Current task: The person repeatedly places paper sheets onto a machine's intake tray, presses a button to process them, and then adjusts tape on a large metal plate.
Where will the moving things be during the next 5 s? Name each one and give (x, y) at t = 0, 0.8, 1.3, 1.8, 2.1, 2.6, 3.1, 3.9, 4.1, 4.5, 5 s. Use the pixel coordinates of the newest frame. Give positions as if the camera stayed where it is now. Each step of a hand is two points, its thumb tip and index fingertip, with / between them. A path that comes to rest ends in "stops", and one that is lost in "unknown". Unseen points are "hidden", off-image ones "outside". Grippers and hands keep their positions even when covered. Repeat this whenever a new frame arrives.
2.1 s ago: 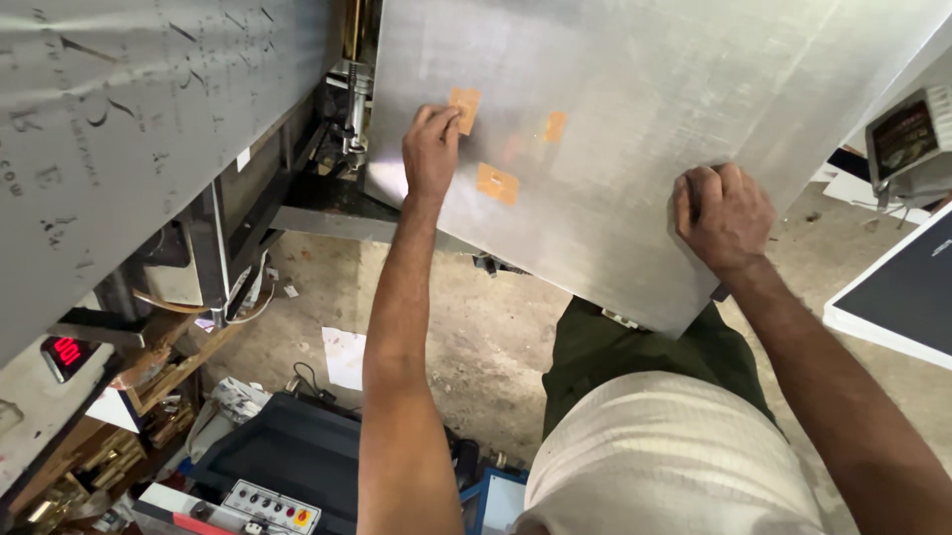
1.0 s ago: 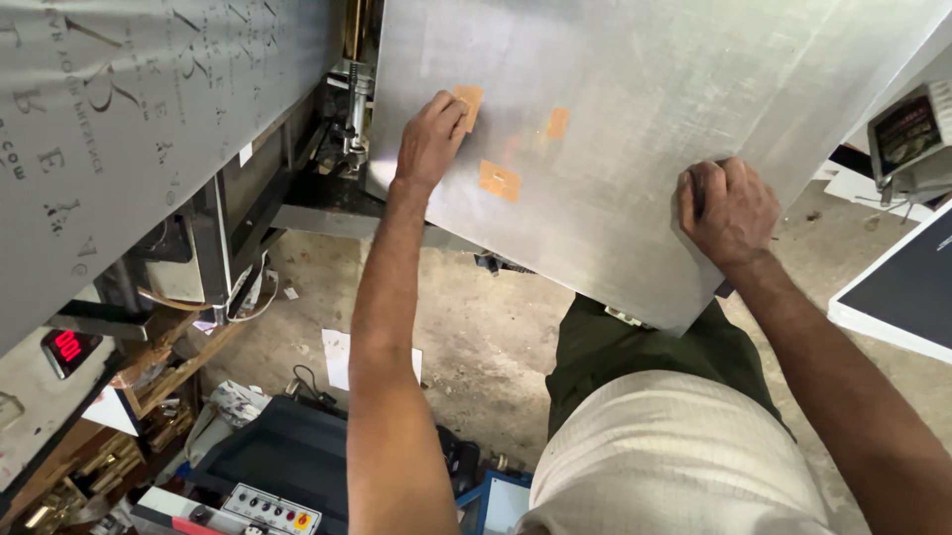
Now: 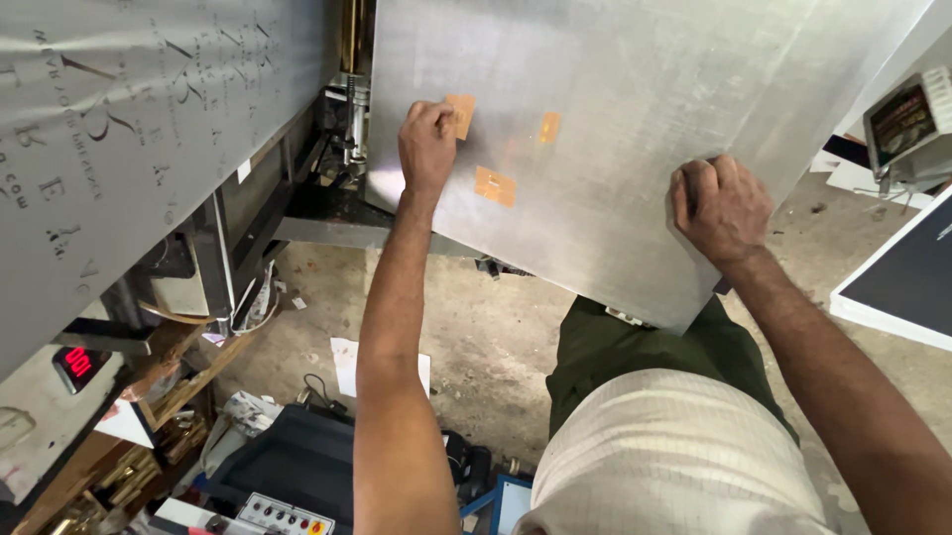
left hand: (447, 120)/(451, 112) (550, 184)/(515, 126) (454, 135)/(410, 116) (575, 105)/(543, 43) (428, 73)/(371, 46) (541, 204)/(489, 165) (603, 317)/(610, 297) (773, 346)/(765, 295) (848, 379)/(835, 321) (891, 469)/(868, 402) (868, 479)/(869, 433)
right hand: (677, 176)/(692, 174) (676, 180)/(691, 175) (675, 178)/(690, 174) (672, 175)/(686, 171) (672, 174)/(685, 170) (668, 173)/(680, 172) (667, 184)/(676, 179) outside outside outside (921, 502)/(921, 484)

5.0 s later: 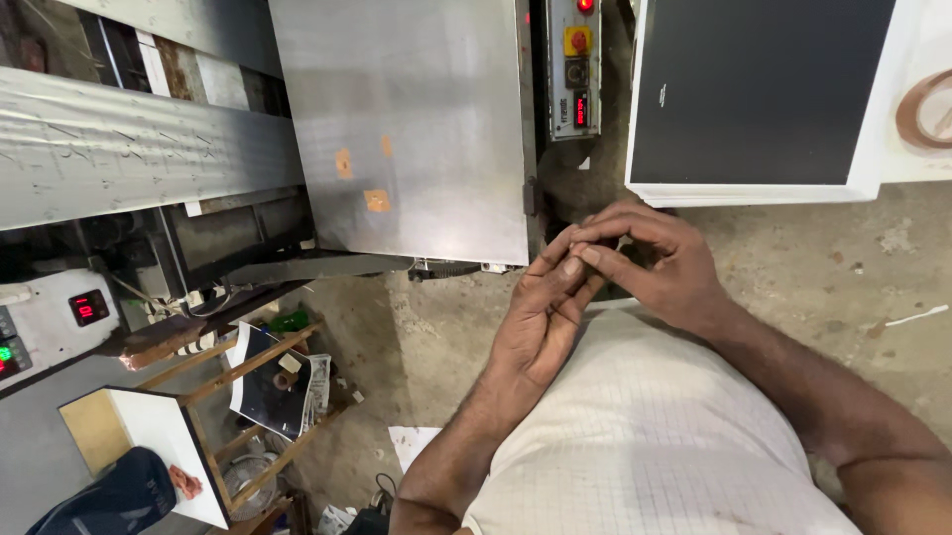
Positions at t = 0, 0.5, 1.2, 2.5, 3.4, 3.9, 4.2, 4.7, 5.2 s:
black sheet with gold pattern: (756, 82) (756, 82) (756, 82) (756, 82) (756, 82) outside outside (302, 36) (265, 67)
left hand: (568, 261)/(576, 230) (570, 265)/(577, 237) (561, 264)/(574, 235) (566, 269)/(577, 235) (625, 166)/(594, 142) (646, 128)/(632, 94) (594, 68)/(573, 26) (427, 163)/(418, 152) (391, 185)/(381, 173)
right hand: (591, 258)/(580, 240) (596, 273)/(580, 242) (586, 268)/(583, 251) (595, 284)/(595, 269) (780, 141)/(831, 105) (741, 125)/(783, 93) (790, 93)/(810, 77) (526, 110)/(549, 58) (479, 146)/(490, 113)

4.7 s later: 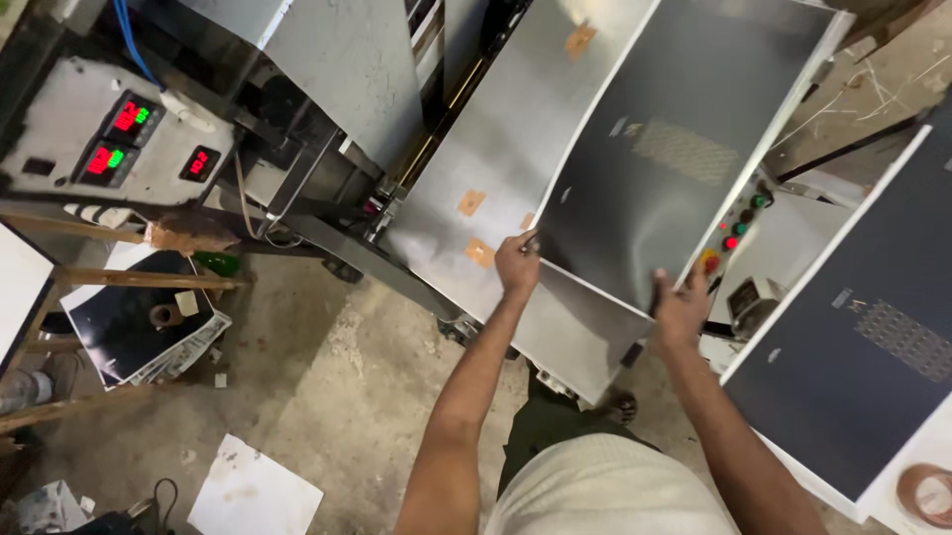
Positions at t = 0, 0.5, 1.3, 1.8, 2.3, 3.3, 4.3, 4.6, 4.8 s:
black sheet with gold pattern: (677, 149) (576, 122) (625, 120) (611, 119) (573, 86) (573, 86) (573, 86) hidden hidden
black sheet with gold pattern: (870, 327) (870, 327) (870, 327) (870, 327) (870, 327) (870, 327) (689, 132) (606, 147) (580, 146)
left hand: (534, 241)/(535, 228) (480, 229)/(481, 214) (470, 242)/(476, 216) (456, 256)/(465, 220) (443, 253)/(443, 219) (689, 370)/(686, 336) (524, 225)/(522, 202) (486, 225)/(488, 206) (469, 223)/(469, 208)
right hand: (657, 273)/(696, 253) (591, 264)/(611, 246) (705, 272)/(747, 257) (700, 239)/(733, 222) (702, 355)/(689, 310) (731, 413)/(776, 410) (673, 274)/(713, 254) (593, 243)/(621, 228) (572, 239)/(596, 225)

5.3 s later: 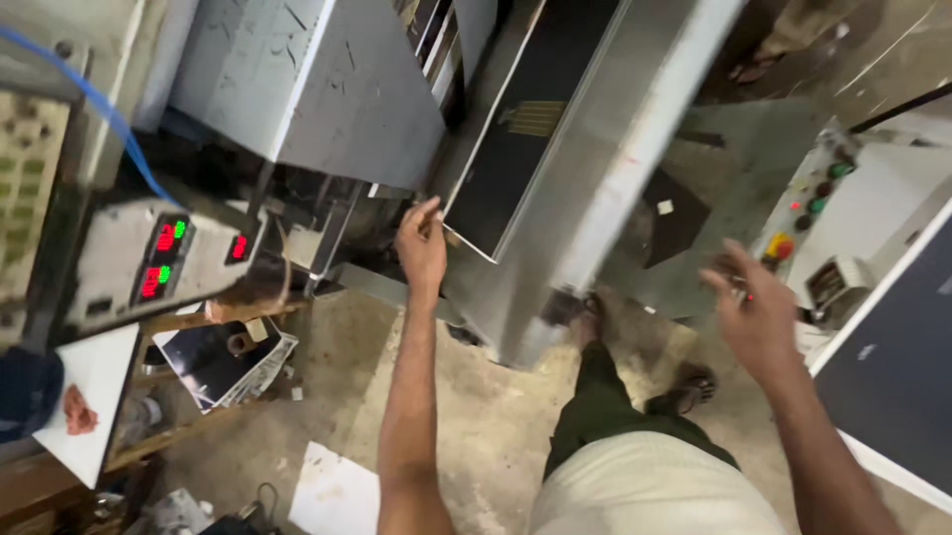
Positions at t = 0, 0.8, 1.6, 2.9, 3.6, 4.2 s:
black sheet with gold pattern: (900, 372) outside (728, 145) hidden hidden (473, 165)
black sheet with gold pattern: hidden hidden (906, 352) (906, 352) outside (738, 149)
left hand: (448, 221)/(447, 209) (795, 409)/(790, 364) (565, 249)/(564, 229) (568, 265)/(574, 253) (802, 365)/(792, 338) (569, 252)/(566, 225)
right hand: (713, 281)/(730, 251) (884, 440)/(922, 436) (751, 294)/(778, 260) (881, 388)/(946, 394) (937, 422)/outside (779, 293)/(800, 255)

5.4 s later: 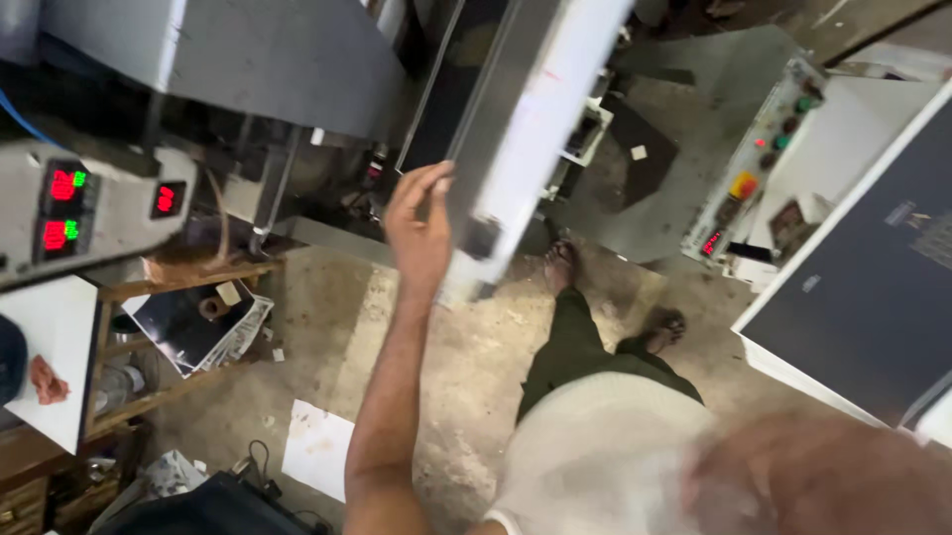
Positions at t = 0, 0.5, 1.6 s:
black sheet with gold pattern: (878, 282) outside (652, 81)
left hand: (438, 191)/(444, 176) (767, 364)/(748, 310) (505, 210)/(503, 187)
right hand: (693, 293)/(706, 230) (845, 399)/(917, 392) (647, 228)/(688, 198)

